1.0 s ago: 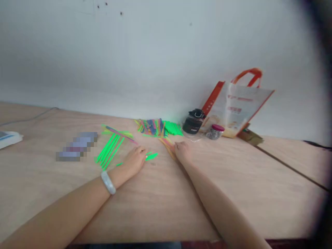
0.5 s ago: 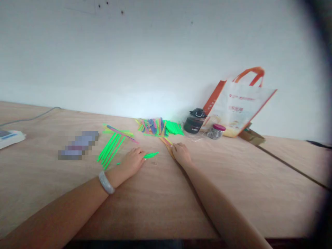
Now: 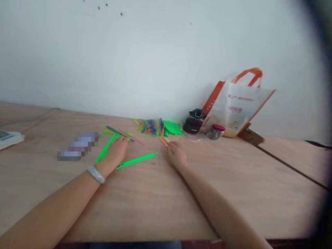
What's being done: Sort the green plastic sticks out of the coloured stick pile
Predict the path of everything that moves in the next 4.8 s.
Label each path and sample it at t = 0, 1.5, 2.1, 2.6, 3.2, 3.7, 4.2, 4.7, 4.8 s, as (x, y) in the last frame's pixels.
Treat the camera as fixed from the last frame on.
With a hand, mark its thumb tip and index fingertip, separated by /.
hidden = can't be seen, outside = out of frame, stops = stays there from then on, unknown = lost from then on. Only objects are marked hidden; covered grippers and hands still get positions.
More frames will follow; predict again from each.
pink plastic propeller blade: (131, 138) (164, 142) (171, 145) (175, 149) stops
blue plastic propeller blade: (119, 133) (119, 133) (119, 133) (119, 133) (119, 133) (129, 133) (153, 152) stops
green plastic stick: (119, 149) (139, 158) (138, 159) hidden hidden hidden hidden hidden hidden
green plastic stick: hidden (111, 150) (111, 150) (111, 150) (117, 146) (121, 143) (132, 158) stops
left hand: (125, 143)/(129, 139) (146, 155)/(146, 159) (143, 159)/(146, 157) (145, 158)/(147, 153) (119, 141)/(118, 139) (123, 139)/(122, 138) (146, 156)/(148, 156) stops
right hand: (167, 145)/(165, 144) (167, 142)/(162, 146) (172, 146)/(172, 147) (170, 147)/(170, 146) (168, 148)/(168, 146) (165, 147)/(163, 145) (152, 153)/(151, 153) (152, 152)/(153, 155) (153, 150)/(153, 154)

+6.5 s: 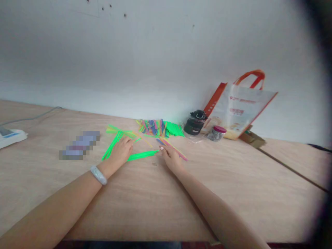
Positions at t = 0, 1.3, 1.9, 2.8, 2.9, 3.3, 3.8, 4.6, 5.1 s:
orange plastic propeller blade: (131, 135) (157, 150) (168, 144) (167, 143) (167, 143) hidden hidden hidden hidden
green plastic propeller blade: hidden hidden hidden hidden hidden (120, 132) (121, 133) (153, 151) (153, 150)
green plastic stick: (123, 145) (137, 156) (136, 156) hidden hidden hidden hidden hidden hidden
green plastic stick: hidden hidden hidden hidden hidden (113, 146) (117, 140) (132, 159) (134, 158)
left hand: (131, 145)/(136, 141) (148, 153)/(148, 160) (143, 158)/(146, 152) (143, 157)/(146, 154) (143, 157)/(146, 154) (143, 157)/(147, 154) (118, 140)/(118, 137) (145, 157)/(146, 157) (147, 156)/(146, 157)
right hand: (162, 147)/(158, 148) (156, 148)/(156, 152) (171, 147)/(170, 147) (172, 147)/(170, 147) (172, 147)/(170, 147) (164, 149)/(167, 144) (163, 151)/(166, 145) (152, 153)/(152, 156) (153, 151)/(154, 156)

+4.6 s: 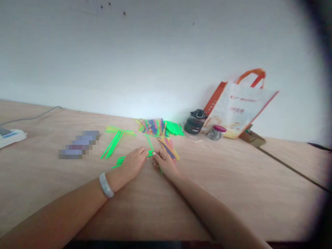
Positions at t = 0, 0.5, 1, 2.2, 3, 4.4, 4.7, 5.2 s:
green plastic propeller blade: (154, 151) (154, 150) (163, 142) hidden hidden hidden hidden hidden
yellow-orange plastic propeller blade: hidden hidden (120, 130) (121, 132) (158, 148) (170, 146) (170, 145) hidden
green plastic stick: hidden hidden (113, 145) hidden (136, 157) (135, 157) hidden hidden
green plastic stick: hidden hidden hidden hidden hidden (112, 146) (112, 146) (117, 139)
left hand: (145, 157)/(147, 157) (148, 156)/(147, 157) (148, 155)/(147, 162) (123, 140)/(124, 136) (147, 157)/(150, 155) (142, 157)/(146, 153) (135, 148)/(137, 144) (114, 140)/(118, 138)
right hand: (153, 153)/(153, 156) (154, 151)/(155, 156) (165, 143)/(164, 148) (164, 148)/(162, 144) (155, 149)/(154, 153) (174, 146)/(172, 148) (173, 147)/(171, 148) (171, 147)/(169, 147)

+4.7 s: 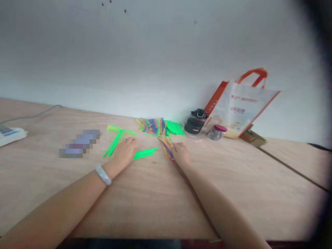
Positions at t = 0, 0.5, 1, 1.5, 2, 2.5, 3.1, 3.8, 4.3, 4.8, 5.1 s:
green plastic propeller blade: (122, 131) (122, 131) (156, 150) (154, 151) (178, 148) (176, 146) (175, 147) (175, 147) (175, 147) (175, 147) hidden
green plastic propeller blade: hidden hidden hidden hidden hidden (122, 131) (124, 132) (155, 151) (155, 150) (178, 147) (175, 146)
green plastic stick: (112, 145) (117, 138) (135, 157) (133, 160) (135, 157) hidden hidden hidden hidden hidden hidden
green plastic stick: hidden hidden hidden hidden (115, 143) (115, 143) (120, 139) (133, 159) stops
left hand: (135, 147)/(137, 143) (114, 139)/(118, 136) (145, 154)/(148, 153) (147, 156)/(147, 159) (145, 158)/(149, 156) (143, 155)/(147, 150) (120, 141)/(122, 139) (147, 157)/(149, 157) (147, 155)/(148, 156) (145, 158)/(149, 154) (143, 159)/(147, 154)
right hand: (173, 146)/(171, 147) (171, 146)/(169, 146) (156, 149)/(154, 153) (152, 152)/(154, 159) (180, 143)/(177, 145) (176, 145)/(174, 146) (160, 151)/(157, 151) (154, 152)/(152, 155) (154, 151)/(152, 154) (180, 145)/(177, 143) (177, 147)/(174, 148)

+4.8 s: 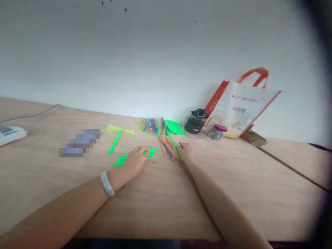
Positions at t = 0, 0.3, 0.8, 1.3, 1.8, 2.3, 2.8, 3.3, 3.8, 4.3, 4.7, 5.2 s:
yellow plastic propeller blade: hidden (122, 130) (122, 130) (130, 128) (157, 149) (153, 151) (155, 149) (177, 146) stops
yellow plastic propeller blade: hidden hidden hidden hidden (121, 130) (121, 130) (121, 130) (121, 130) (121, 130) (121, 130) (122, 130) (141, 132)
green plastic stick: (115, 142) (115, 142) (115, 142) (123, 136) (137, 154) (133, 160) (133, 159) (133, 159) (134, 159) hidden hidden hidden
green plastic stick: hidden hidden hidden hidden (115, 142) (115, 142) (115, 142) (115, 142) (115, 142) (115, 142) (122, 140) (130, 138)
left hand: (145, 158)/(150, 154) (143, 159)/(148, 154) (130, 144)/(132, 140) (122, 139)/(124, 137) (146, 156)/(149, 153) (146, 157)/(148, 158) (149, 153)/(149, 156) (145, 159)/(149, 154) (145, 159)/(147, 154) (146, 159)/(147, 153) (120, 140)/(120, 136) (126, 140)/(129, 138)
right hand: (180, 145)/(177, 143) (177, 147)/(174, 148) (174, 146)/(173, 144) (165, 147)/(161, 144) (158, 148)/(157, 153) (152, 153)/(153, 158) (154, 149)/(155, 155) (181, 145)/(178, 147) (178, 146)/(176, 146) (167, 148)/(166, 145) (162, 150)/(159, 148) (163, 146)/(159, 144)

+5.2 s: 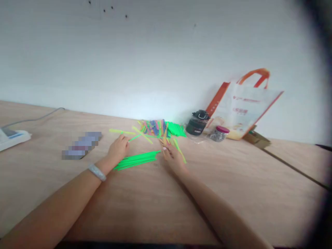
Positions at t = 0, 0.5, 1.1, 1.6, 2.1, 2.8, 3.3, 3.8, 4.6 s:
yellow plastic propeller blade: (142, 134) (156, 155) (155, 151) (180, 149) (178, 148) (179, 149) (179, 150) hidden hidden
yellow plastic propeller blade: (123, 132) (123, 132) (123, 132) (123, 132) (123, 132) (154, 137) (153, 154) (177, 145) (172, 146)
green plastic stick: (131, 140) (134, 159) (134, 161) (135, 160) hidden hidden hidden hidden hidden
green plastic stick: hidden (116, 143) (116, 143) (116, 143) (116, 143) (141, 142) (131, 163) (132, 161) (139, 154)
left hand: (127, 142)/(130, 140) (148, 156)/(148, 156) (150, 156)/(148, 158) (145, 159)/(149, 155) (143, 154)/(143, 150) (134, 147)/(140, 144) (150, 159)/(150, 159) (146, 157)/(151, 156) (148, 156)/(150, 150)
right hand: (164, 148)/(160, 146) (155, 153)/(154, 156) (154, 153)/(154, 156) (183, 146)/(180, 147) (181, 147)/(178, 147) (168, 144)/(163, 147) (152, 155)/(151, 160) (178, 143)/(174, 144) (174, 148)/(171, 150)

